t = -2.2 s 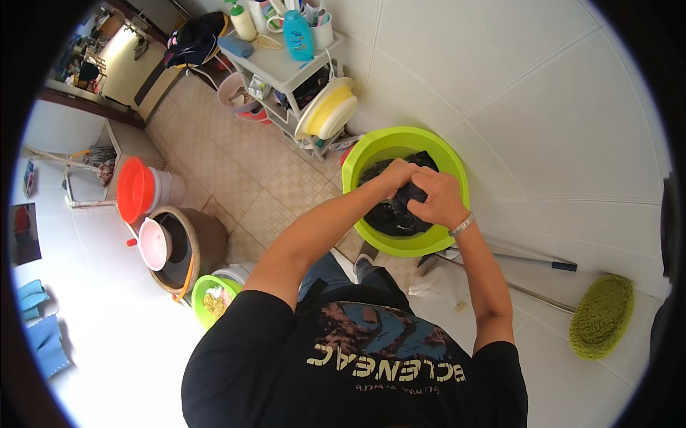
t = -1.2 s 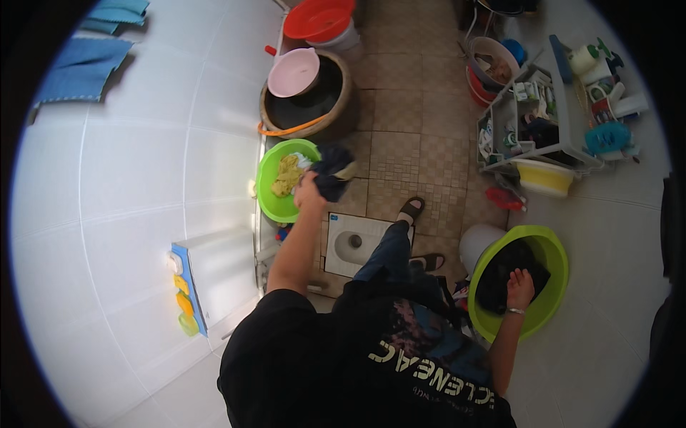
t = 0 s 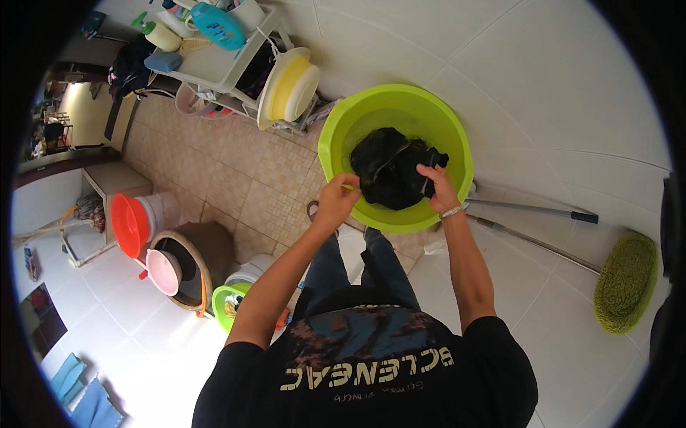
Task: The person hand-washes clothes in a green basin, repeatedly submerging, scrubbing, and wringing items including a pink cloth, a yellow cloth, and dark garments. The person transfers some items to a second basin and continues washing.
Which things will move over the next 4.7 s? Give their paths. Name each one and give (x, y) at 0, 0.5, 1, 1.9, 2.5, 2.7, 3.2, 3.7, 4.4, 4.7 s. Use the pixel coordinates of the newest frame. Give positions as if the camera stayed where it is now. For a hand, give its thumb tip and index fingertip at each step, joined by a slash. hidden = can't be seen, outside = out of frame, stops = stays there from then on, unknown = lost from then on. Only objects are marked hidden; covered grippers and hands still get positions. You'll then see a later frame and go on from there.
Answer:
plain black garment: (393, 168) (424, 178) (644, 270) (387, 144) (391, 141) (410, 152) (419, 158) (620, 165) (446, 154) (401, 156)
left hand: (359, 192)/(355, 180) (386, 151)/(402, 121) (475, 130)/(497, 94) (376, 185)/(383, 142) (376, 177)/(380, 137) (379, 172)/(386, 150) (393, 154)/(403, 125) (419, 144)/(381, 91) (418, 130)/(419, 116) (376, 172)/(390, 147)
right hand: (422, 167)/(422, 163) (455, 173)/(450, 160) (657, 174)/(660, 148) (386, 175)/(394, 165) (403, 172)/(397, 148) (433, 177)/(421, 145) (398, 153)/(410, 120) unknown

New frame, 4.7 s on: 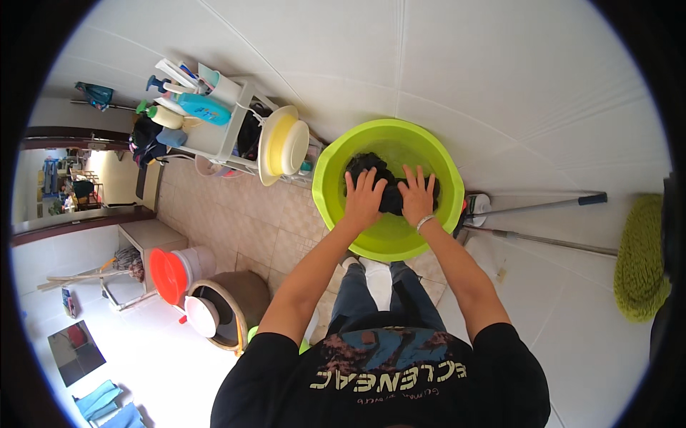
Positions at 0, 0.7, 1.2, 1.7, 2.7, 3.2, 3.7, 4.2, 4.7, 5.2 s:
plain black garment: (389, 188) (390, 181) (384, 175) (389, 161) (410, 197) (395, 193) (388, 186) (388, 195) (399, 216) (407, 206)
left hand: (376, 207)/(383, 182) (383, 217)/(369, 189) (395, 210)/(364, 165) (354, 148)/(356, 135) (393, 229)/(404, 171) (404, 217)/(383, 179) (365, 157)/(379, 157) (376, 161)/(394, 162) (400, 188)/(406, 192) (400, 183)/(412, 186)
right hand: (406, 202)/(402, 186) (397, 206)/(394, 195) (390, 174)/(393, 163) (435, 211)/(443, 182) (415, 172)/(396, 164) (421, 173)/(398, 164) (404, 168)/(405, 167) (384, 205)/(387, 186) (393, 221)/(393, 206) (402, 203)/(405, 194)

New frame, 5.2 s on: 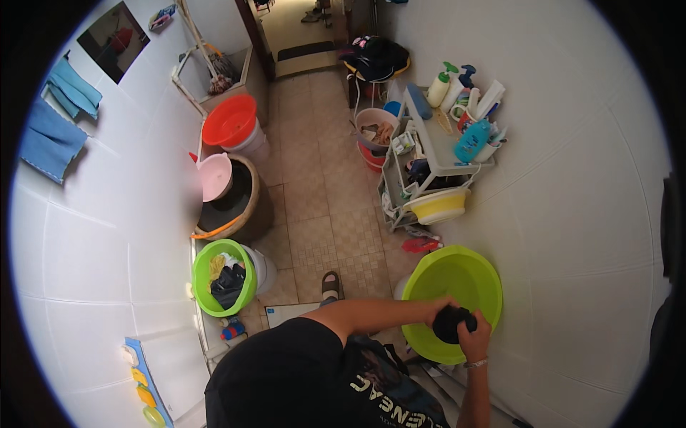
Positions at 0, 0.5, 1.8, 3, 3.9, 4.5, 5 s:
plain black garment: (452, 324) (316, 240) hidden hidden hidden hidden hidden
black garment with cartoon print: (371, 50) (371, 50) (371, 50) (402, 26) (411, 58) (406, 53) (400, 66)
navy, maroon and white jacket: hidden hidden (356, 55) (371, 45) outside outside (370, 37)
left hand: (459, 308)/(460, 317) (290, 240)/(297, 239) (252, 188)/(245, 188) (358, 67)/(352, 64) outside outside (370, 62)/(377, 56)
right hand: (462, 323)/(468, 321) (362, 251)/(370, 248) (347, 101)/(351, 99) (416, 36)/(418, 38) (419, 71)/(420, 72) (415, 64)/(415, 66) (408, 77)/(409, 80)

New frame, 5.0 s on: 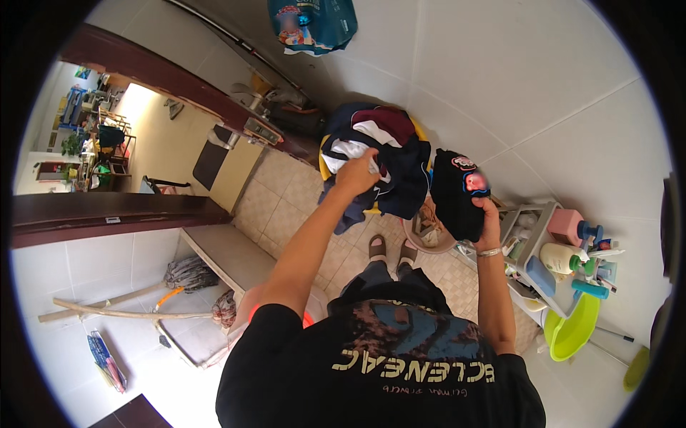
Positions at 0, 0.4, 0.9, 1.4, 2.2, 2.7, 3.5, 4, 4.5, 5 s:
black garment with cartoon print: (460, 193) (460, 196) (443, 174) (389, 122) (406, 118) (395, 126) (395, 142) (395, 144) (308, 242) (303, 257)
navy, maroon and white jacket: (359, 155) (364, 151) (224, 229) (236, 268) (257, 275) (255, 273) (262, 244) (263, 241) (295, 277) (286, 290)
navy trousers with white piping: (405, 182) (405, 182) (405, 182) (405, 182) (380, 164) (367, 170) (360, 171) (360, 171) (360, 171) (380, 157)
left hand: (377, 177)/(372, 153) (362, 162)/(363, 158) (125, 268)/(125, 245) (191, 270)/(188, 271) (234, 284)/(228, 282) (233, 273)/(229, 272) (241, 231)/(249, 224) (244, 237)/(246, 233) (287, 227)/(304, 228) (286, 255)/(291, 251)
right hand: (476, 199)/(468, 188) (475, 205)/(470, 196) (451, 172)/(448, 162) (406, 134)/(408, 121) (402, 132)/(402, 127) (381, 148)/(382, 137) (403, 161)/(413, 138) (414, 140)/(416, 141) (333, 267)/(321, 255) (384, 179)/(378, 156)

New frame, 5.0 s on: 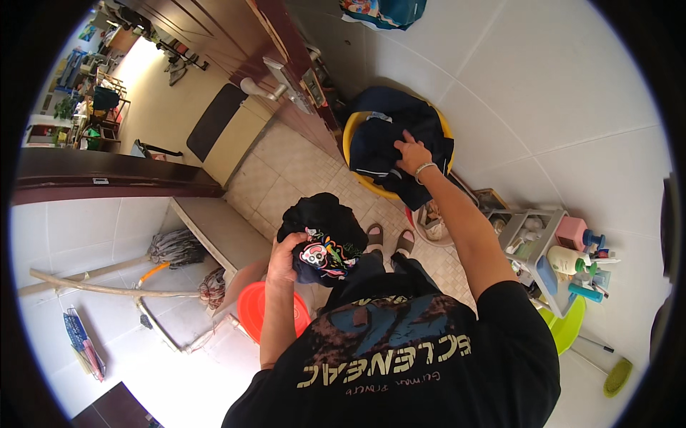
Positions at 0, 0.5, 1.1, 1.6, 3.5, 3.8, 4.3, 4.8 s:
black garment with cartoon print: (322, 238) (317, 235) (401, 256) (472, 340) (549, 310) (541, 303) stops
navy, maroon and white jacket: (309, 273) (304, 270) (368, 267) hidden hidden hidden hidden hidden
navy trousers with white piping: (397, 144) (463, 95) (529, 284) (506, 368) (557, 330) (560, 324) stops
lavender and gray garment: hidden (407, 162) (407, 162) (407, 162) (407, 162) (407, 162) (407, 162) (397, 152)
left hand: (301, 235)/(306, 231) (297, 230)/(302, 229) (395, 246)/(401, 233) (488, 331)/(490, 323) (494, 319)/(489, 314) (448, 313)/(444, 311) (410, 217)/(401, 211) (401, 160)/(390, 167)
right hand: (399, 166)/(394, 143) (536, 116)/(534, 100) (537, 295)/(542, 285) (497, 377)/(501, 372) (537, 319)/(556, 302) (528, 313)/(543, 296) (540, 319)/(549, 310) (534, 344)/(540, 340)

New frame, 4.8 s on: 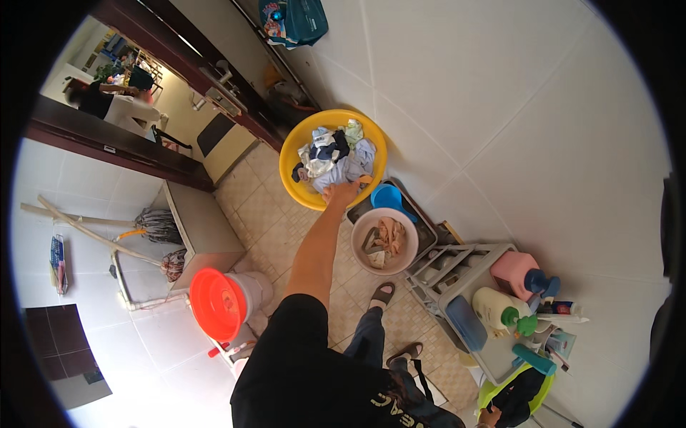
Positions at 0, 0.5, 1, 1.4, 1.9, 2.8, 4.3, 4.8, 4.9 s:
lavender and gray garment: (348, 169) (309, 133) (324, 365) outside outside (531, 376) (522, 396) (513, 378) (510, 376)
left hand: (357, 180)/(349, 186) (274, 136)/(263, 137) (235, 293)/(236, 275) outside (505, 395)/(512, 396) (509, 371)/(511, 359) (504, 398)/(525, 371) (493, 391)/(509, 359) (491, 389)/(506, 359)
right hand: (481, 413)/(491, 410) (480, 399)/(488, 397) (483, 390)/(492, 387) (445, 409)/(482, 393) outside (514, 364)/(513, 358) (524, 382)/(535, 370) (509, 373)/(516, 361) (508, 371)/(514, 360)

